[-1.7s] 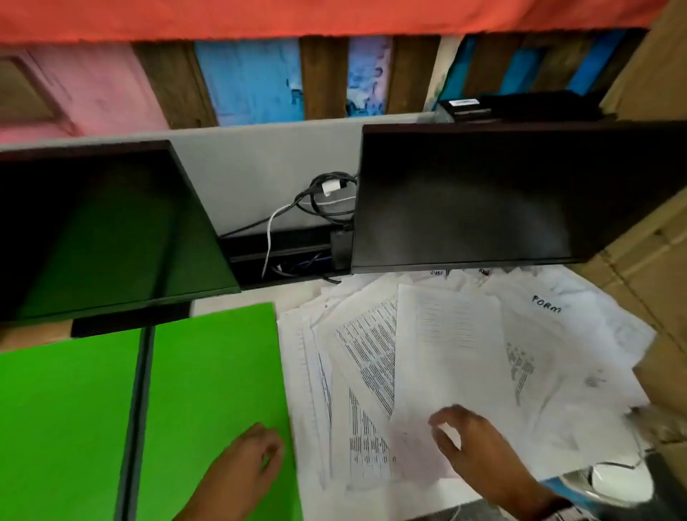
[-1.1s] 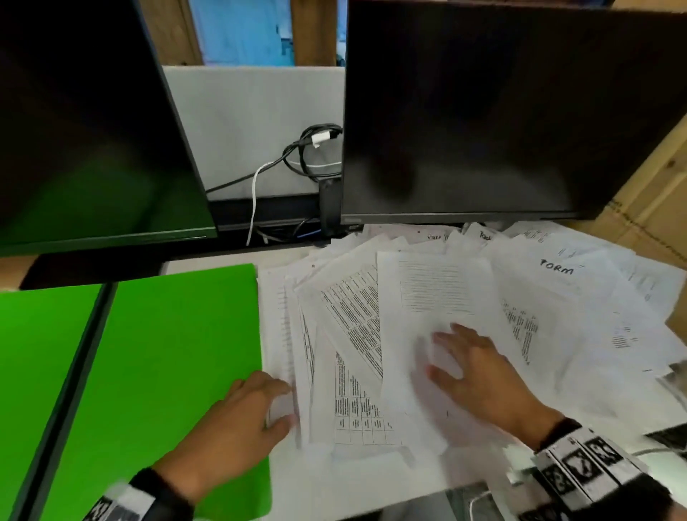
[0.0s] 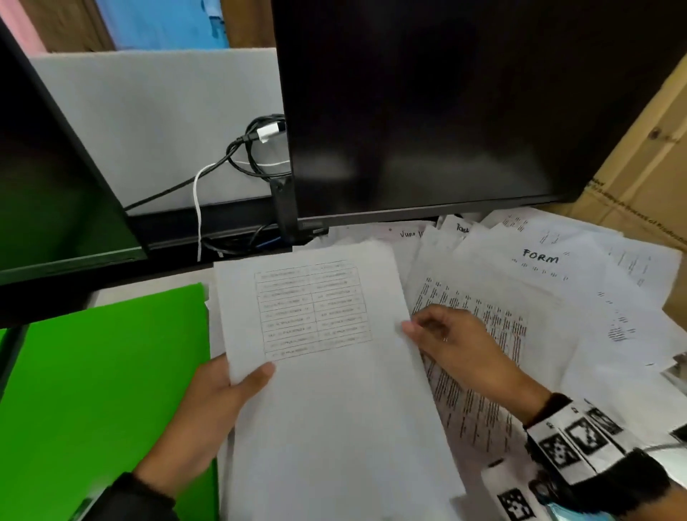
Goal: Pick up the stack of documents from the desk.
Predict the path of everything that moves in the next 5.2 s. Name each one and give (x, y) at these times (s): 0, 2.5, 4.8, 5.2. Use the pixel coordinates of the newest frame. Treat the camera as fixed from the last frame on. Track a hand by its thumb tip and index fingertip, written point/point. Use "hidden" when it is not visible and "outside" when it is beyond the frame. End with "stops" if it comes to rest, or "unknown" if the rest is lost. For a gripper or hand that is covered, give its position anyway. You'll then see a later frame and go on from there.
stack of printed documents: (333, 387) (112, 359) (183, 364) (275, 354)
sheets marked June 1: hidden (428, 359) (371, 343) (460, 352)
left hand: (279, 362)/(275, 346) (79, 388)/(116, 379) (121, 362)/(134, 371) (217, 348)/(228, 344)
right hand: (403, 327)/(402, 330) (478, 332)/(503, 330) (405, 301)/(410, 299) (548, 329)/(557, 325)

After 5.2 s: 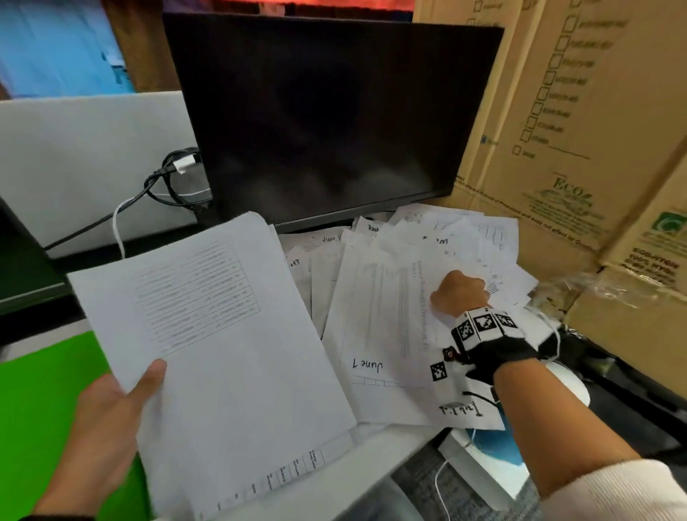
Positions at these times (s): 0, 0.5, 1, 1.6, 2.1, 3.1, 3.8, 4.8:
stack of printed documents: (220, 360) (204, 368) (238, 349) (152, 295) (145, 287) (76, 288) (73, 282) (27, 300)
sheets marked June 1: (386, 328) (413, 305) (386, 280) hidden hidden hidden hidden hidden
sheets marked with circled 11: hidden hidden hidden (378, 305) (378, 305) (387, 305) (347, 335) (340, 327)
left hand: (160, 364)/(171, 359) (139, 374)/(147, 364) (171, 352)/(177, 335) (65, 307)/(45, 280) (115, 355)/(82, 325) (60, 347)/(49, 328) (2, 346)/(13, 332) outside
right hand: (444, 292)/(451, 288) (464, 270)/(464, 249) (406, 220)/(394, 216) (239, 225)/(225, 221) (225, 296)/(228, 263) (416, 297)/(449, 283) (381, 311)/(425, 284) (382, 278)/(389, 284)

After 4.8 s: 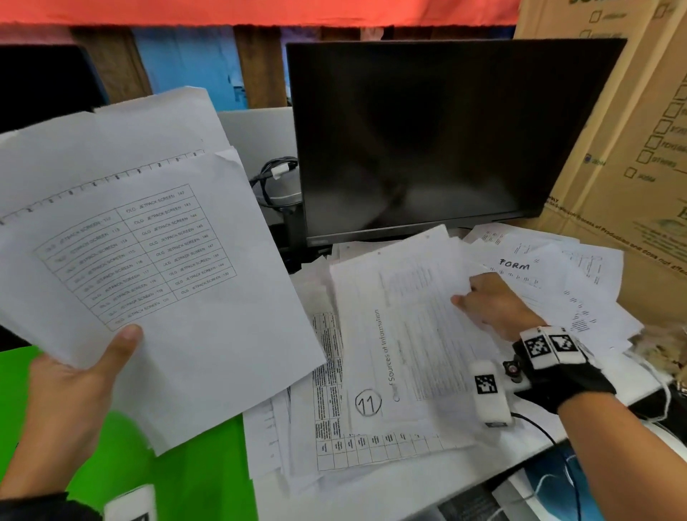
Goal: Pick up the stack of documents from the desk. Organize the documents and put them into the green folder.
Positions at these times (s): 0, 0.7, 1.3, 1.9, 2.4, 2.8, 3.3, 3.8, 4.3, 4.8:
stack of printed documents: (161, 274) (191, 289) (188, 315) (239, 344) (243, 293) (250, 270) (207, 266) (193, 273) (247, 279) (251, 275)
sheets marked with circled 11: (408, 338) (357, 377) (351, 371) (353, 320) hidden hidden hidden hidden hidden hidden
sheets marked IT Tasklist: hidden hidden (489, 336) hidden hidden hidden hidden hidden (458, 341) (487, 324)
left hand: (126, 326)/(116, 307) (168, 339)/(169, 331) (172, 356)/(164, 328) (193, 371)/(199, 334) (205, 310)/(192, 293) (222, 328)/(204, 301) (172, 308)/(163, 290) (164, 321)/(155, 302) (213, 317)/(208, 302) (217, 316)/(207, 298)
right hand: (455, 296)/(462, 303) (405, 323)/(399, 321) (384, 326)/(390, 315) (351, 278)/(346, 266) (314, 249)/(311, 224) (323, 280)/(326, 250) (361, 326)/(382, 303) (370, 323)/(377, 316) (526, 332)/(535, 330) (563, 317)/(567, 295)

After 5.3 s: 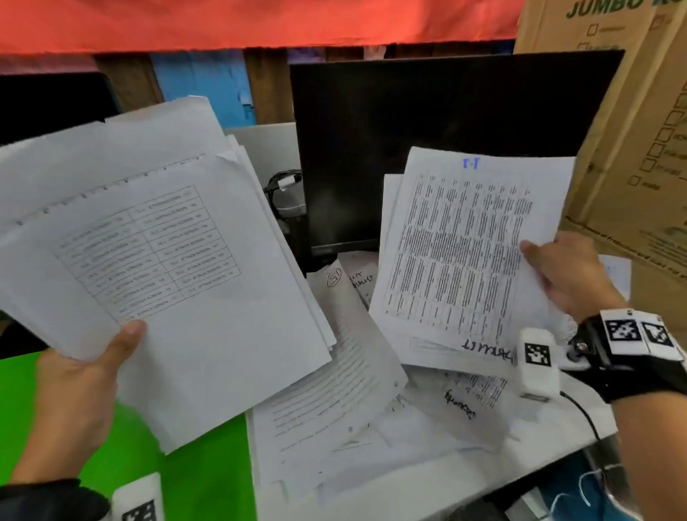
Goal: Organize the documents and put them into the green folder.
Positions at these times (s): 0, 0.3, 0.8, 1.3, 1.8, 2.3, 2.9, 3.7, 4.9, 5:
stack of printed documents: (166, 274) (154, 285) (161, 358) (153, 380) (153, 371) (230, 368) (211, 304) (175, 293) (198, 300) (195, 300)
sheets marked IT Tasklist: (467, 258) (472, 161) (324, 378) (302, 326) (231, 318) (234, 355) (221, 326) (189, 318) (203, 325) (201, 325)
sheets marked Security: (467, 397) (467, 397) (467, 397) (467, 397) (467, 397) (467, 397) (467, 397) (459, 344) (523, 272) (499, 267)
left hand: (108, 310)/(123, 308) (118, 333)/(113, 312) (116, 378)/(117, 365) (114, 397)/(116, 378) (158, 380)/(178, 372) (165, 366)/(185, 358) (201, 354)/(175, 321) (160, 342)/(145, 315) (182, 347)/(171, 319) (179, 348)/(169, 322)
right hand: (522, 241)/(520, 232) (531, 143)/(528, 127) (332, 339)/(339, 331) (335, 288)/(333, 266) (281, 282)/(274, 270) (277, 320)/(276, 296) (289, 313)/(299, 276) (463, 312)/(513, 298) (591, 225)/(582, 220) (565, 221)/(558, 207)

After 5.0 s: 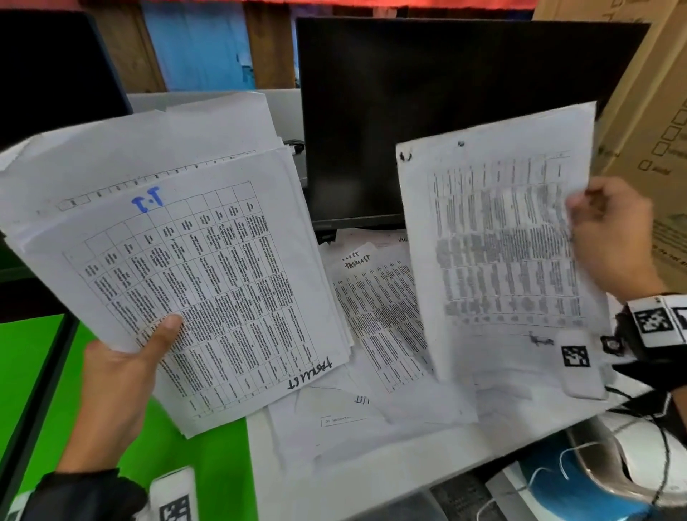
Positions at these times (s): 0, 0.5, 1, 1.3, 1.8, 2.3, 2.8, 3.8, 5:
stack of printed documents: (193, 269) (151, 287) (145, 289) (145, 288) (137, 286) (158, 297) (163, 303) (148, 336) (112, 285)
sheets marked IT Tasklist: (199, 295) (157, 309) (152, 311) (158, 310) (151, 313) (166, 319) (171, 319) hidden hidden
sheets marked Security: (505, 247) (400, 333) (403, 336) (403, 338) (452, 336) (406, 347) (398, 349) (255, 306) (108, 294)
left hand: (177, 318)/(166, 291) (126, 331)/(120, 304) (118, 339)/(115, 313) (130, 337)/(118, 310) (119, 339)/(104, 306) (142, 338)/(127, 308) (149, 338)/(132, 306) (172, 322)/(184, 311) (96, 338)/(95, 333)
right hand: (576, 202)/(571, 187) (404, 301)/(439, 269) (407, 313)/(452, 283) (416, 313)/(448, 302) (454, 283)/(460, 286) (415, 305)/(419, 288) (401, 304)/(400, 300) (295, 250)/(286, 243) (385, 293)/(407, 278)

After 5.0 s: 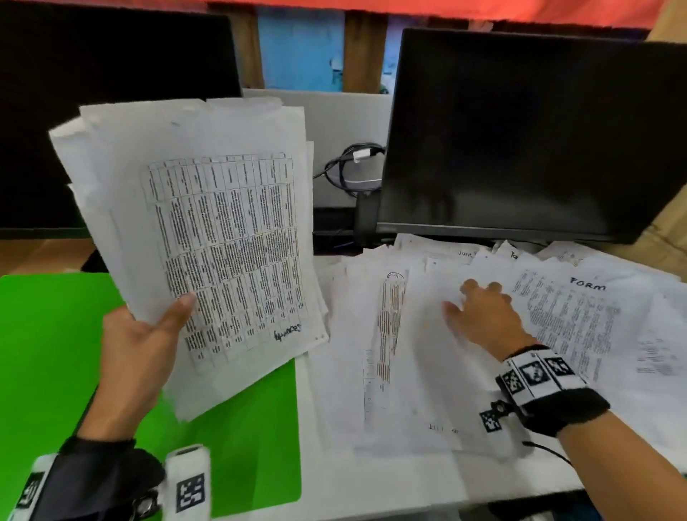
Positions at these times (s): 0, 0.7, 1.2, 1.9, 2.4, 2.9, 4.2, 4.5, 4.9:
stack of printed documents: (209, 252) (204, 243) (219, 255) (223, 259) (273, 238) (319, 248) (265, 250) (245, 276) (246, 307)
sheets marked Security: (220, 258) (226, 253) (234, 260) (237, 265) (286, 245) (331, 256) (268, 255) (254, 278) (256, 308)
sheets marked June 14: (451, 344) (500, 317) (420, 368) (392, 375) (506, 332) (532, 351) (518, 315) (442, 330) (390, 329)
left hand: (191, 295)/(190, 291) (195, 291)/(189, 282) (206, 301)/(204, 296) (212, 302)/(212, 297) (257, 284)/(257, 270) (295, 292)/(295, 277) (224, 288)/(219, 285) (224, 308)/(224, 286) (225, 330)/(222, 318)
right hand: (443, 303)/(467, 292) (549, 278)/(550, 282) (488, 344)/(493, 333) (442, 340)/(463, 316) (571, 324)/(589, 320) (619, 350)/(617, 348) (581, 272)/(579, 266) (497, 285)/(514, 281) (410, 322)/(419, 314)

